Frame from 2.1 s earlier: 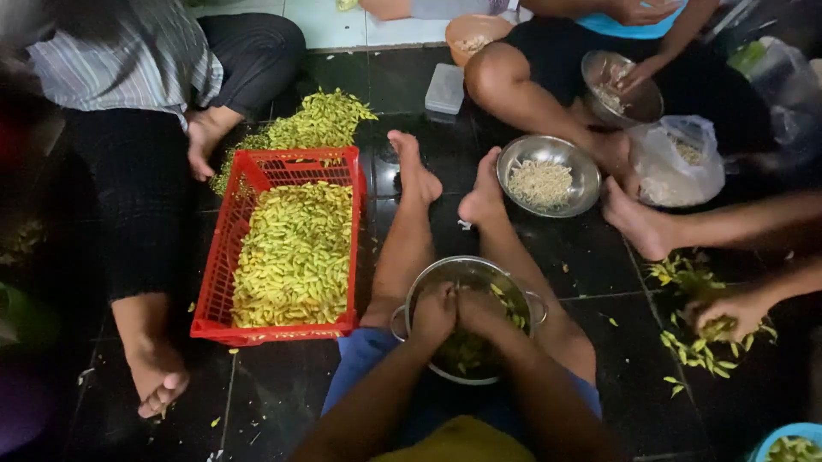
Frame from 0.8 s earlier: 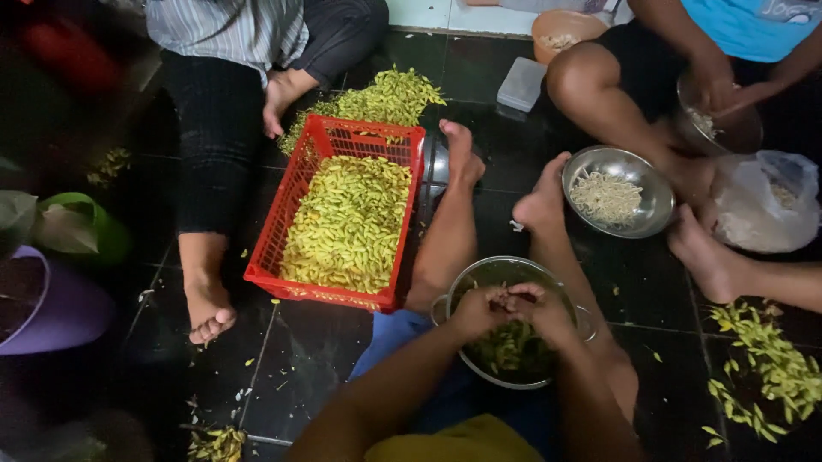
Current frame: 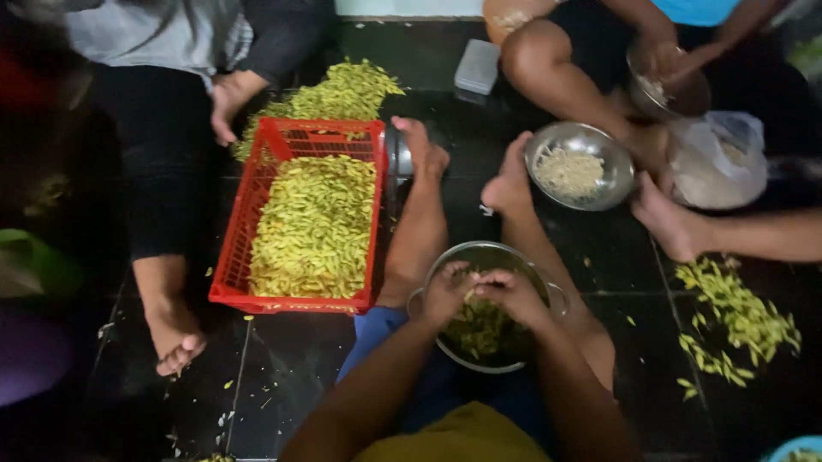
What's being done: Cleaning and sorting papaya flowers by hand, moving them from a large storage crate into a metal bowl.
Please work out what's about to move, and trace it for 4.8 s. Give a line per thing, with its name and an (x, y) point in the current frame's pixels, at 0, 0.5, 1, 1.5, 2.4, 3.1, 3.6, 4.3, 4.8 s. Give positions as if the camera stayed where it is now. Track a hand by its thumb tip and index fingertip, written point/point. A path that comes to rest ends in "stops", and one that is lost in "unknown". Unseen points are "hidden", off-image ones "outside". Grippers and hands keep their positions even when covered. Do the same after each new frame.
left hand: (475, 275)/(463, 267) (479, 285)/(474, 284) (468, 275)/(472, 274) (474, 285)/(479, 280) (463, 276)/(476, 276) (461, 275)/(460, 275) (478, 283)/(470, 274) (471, 282)/(467, 279) (452, 274)/(456, 275)
right hand: (479, 291)/(482, 285) (490, 274)/(495, 272) (621, 269)/(633, 266) (774, 330)/(772, 328) (485, 229)/(535, 148) (481, 281)/(478, 273) (474, 277)/(479, 274) (475, 289)/(474, 282) (500, 277)/(501, 277)

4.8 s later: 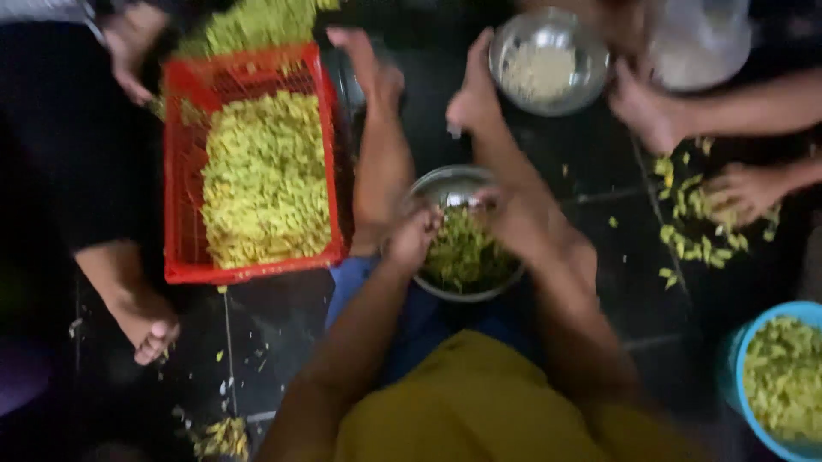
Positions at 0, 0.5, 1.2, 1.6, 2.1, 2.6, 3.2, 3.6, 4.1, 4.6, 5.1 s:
handful of pale green flower buds: (433, 221) (429, 227) (439, 227) (439, 224) (441, 217) (428, 215) (439, 228) (441, 223) (441, 229) (295, 199) hidden
left hand: (429, 215)/(432, 216) (431, 210)/(435, 204) (443, 207)/(441, 203) (442, 211)/(436, 208) (442, 210)/(437, 206) (425, 207)/(425, 197) (445, 213)/(442, 217) (454, 221)/(444, 218) (449, 220)/(446, 221) (308, 186)/(311, 182) (462, 211)/(458, 197)
right hand: (479, 212)/(480, 211) (493, 201)/(497, 210) (496, 210)/(494, 221) (444, 229)/(444, 220) (448, 217)/(451, 218) (446, 206)/(448, 204) (453, 213)/(457, 216) (458, 228)/(457, 219) (462, 224)/(468, 225) (456, 223)/(474, 237) (427, 237)/(434, 231)

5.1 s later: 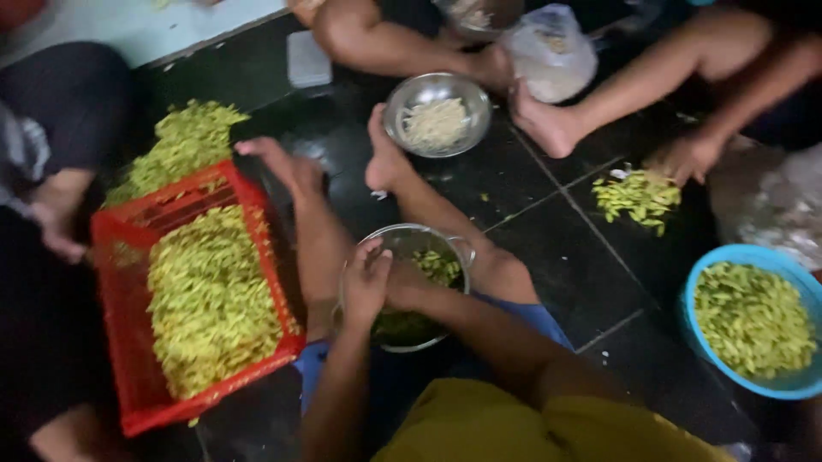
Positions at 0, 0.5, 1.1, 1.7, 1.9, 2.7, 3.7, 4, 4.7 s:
left hand: (388, 258)/(380, 246) (381, 262)/(375, 257) (374, 253)/(366, 254) (378, 257)/(374, 250) (383, 259)/(381, 257) (387, 255)/(380, 254) (382, 265)/(381, 266) (374, 262)/(374, 261) (373, 262)/(371, 261)
right hand: (368, 290)/(376, 281) (379, 250)/(380, 249) (377, 259)/(381, 255) (391, 266)/(394, 262) (397, 273)/(394, 268) (387, 257)/(394, 255) (379, 277)/(383, 271) (384, 269)/(385, 264) (386, 254)/(387, 251)

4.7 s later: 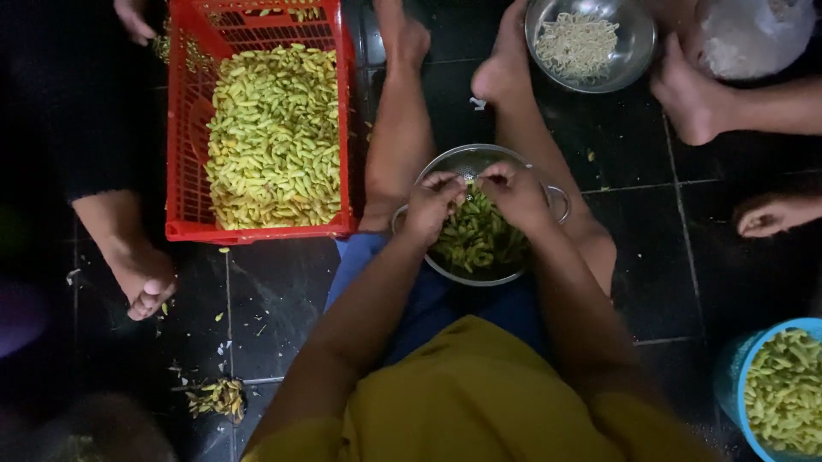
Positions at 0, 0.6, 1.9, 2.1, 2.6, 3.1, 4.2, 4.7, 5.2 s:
left hand: (463, 182)/(459, 180) (464, 190)/(467, 181) (461, 188)/(461, 186) (448, 179)/(457, 172) (453, 179)/(452, 180) (456, 178)/(458, 182) (364, 151)/(351, 135) (482, 196)/(469, 176) (470, 191)/(469, 185)
right hand: (484, 179)/(484, 177) (484, 166)/(484, 176) (473, 179)/(473, 175) (466, 198)/(462, 200) (468, 191)/(467, 189) (472, 189)/(469, 186) (474, 182)/(480, 175) (481, 175)/(486, 170) (477, 181)/(479, 176)

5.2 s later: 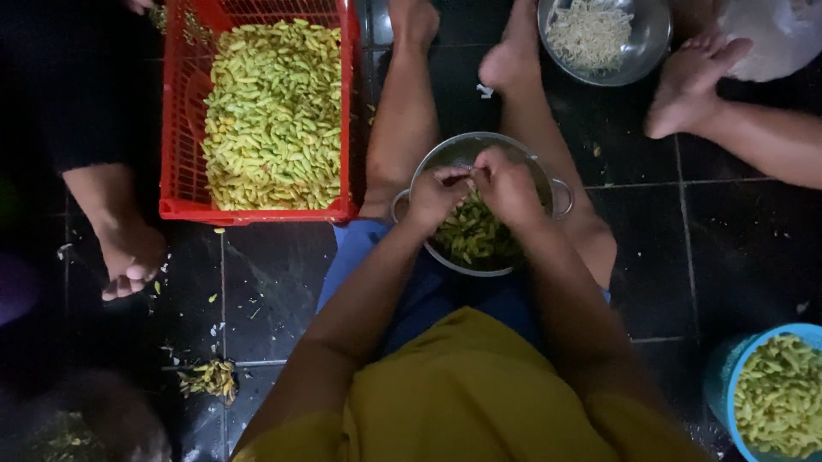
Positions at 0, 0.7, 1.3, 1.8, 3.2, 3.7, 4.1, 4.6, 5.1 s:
handful of pale green flower buds: (467, 184) (457, 177) (452, 181) (455, 184) (449, 183) (460, 186) (458, 182) (459, 185) (432, 173)
left hand: (468, 182)/(467, 176) (458, 184)/(454, 171) (457, 176)/(461, 165) (460, 175)/(463, 170) (445, 166)/(447, 164) (465, 181)/(460, 176) (461, 174)/(458, 172) (465, 189)/(459, 179) (435, 171)/(438, 152)
right hand: (477, 172)/(478, 167) (472, 176)/(479, 172) (490, 180)/(487, 172) (480, 191)/(489, 187) (480, 198)/(464, 192) (472, 182)/(470, 176) (469, 174)/(477, 172) (475, 175)/(477, 169) (489, 188)/(481, 180)

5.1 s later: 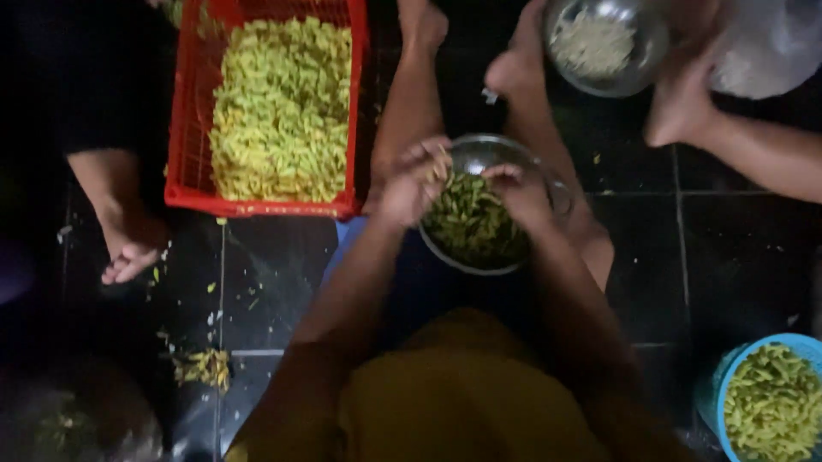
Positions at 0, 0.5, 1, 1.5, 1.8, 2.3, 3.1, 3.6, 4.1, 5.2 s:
handful of pale green flower buds: hidden hidden (468, 208) (447, 185) (463, 203) (454, 202) (454, 195) (470, 199) (468, 198) (462, 200)
left hand: (443, 165)/(446, 145) (398, 159)/(399, 144) (473, 215)/(470, 205) (449, 185)/(451, 169) (479, 215)/(470, 201) (452, 190)/(462, 181) (452, 193)/(460, 184) (475, 207)/(473, 196) (471, 202)/(471, 198) (473, 208)/(466, 194)
right hand: (493, 185)/(486, 176) (477, 219)/(483, 219) (479, 205)/(475, 203) (452, 236)/(451, 230) (479, 198)/(476, 199) (473, 213)/(474, 210) (489, 226)/(485, 220) (489, 204)/(487, 204) (485, 204)/(483, 202) (477, 196)/(477, 194)

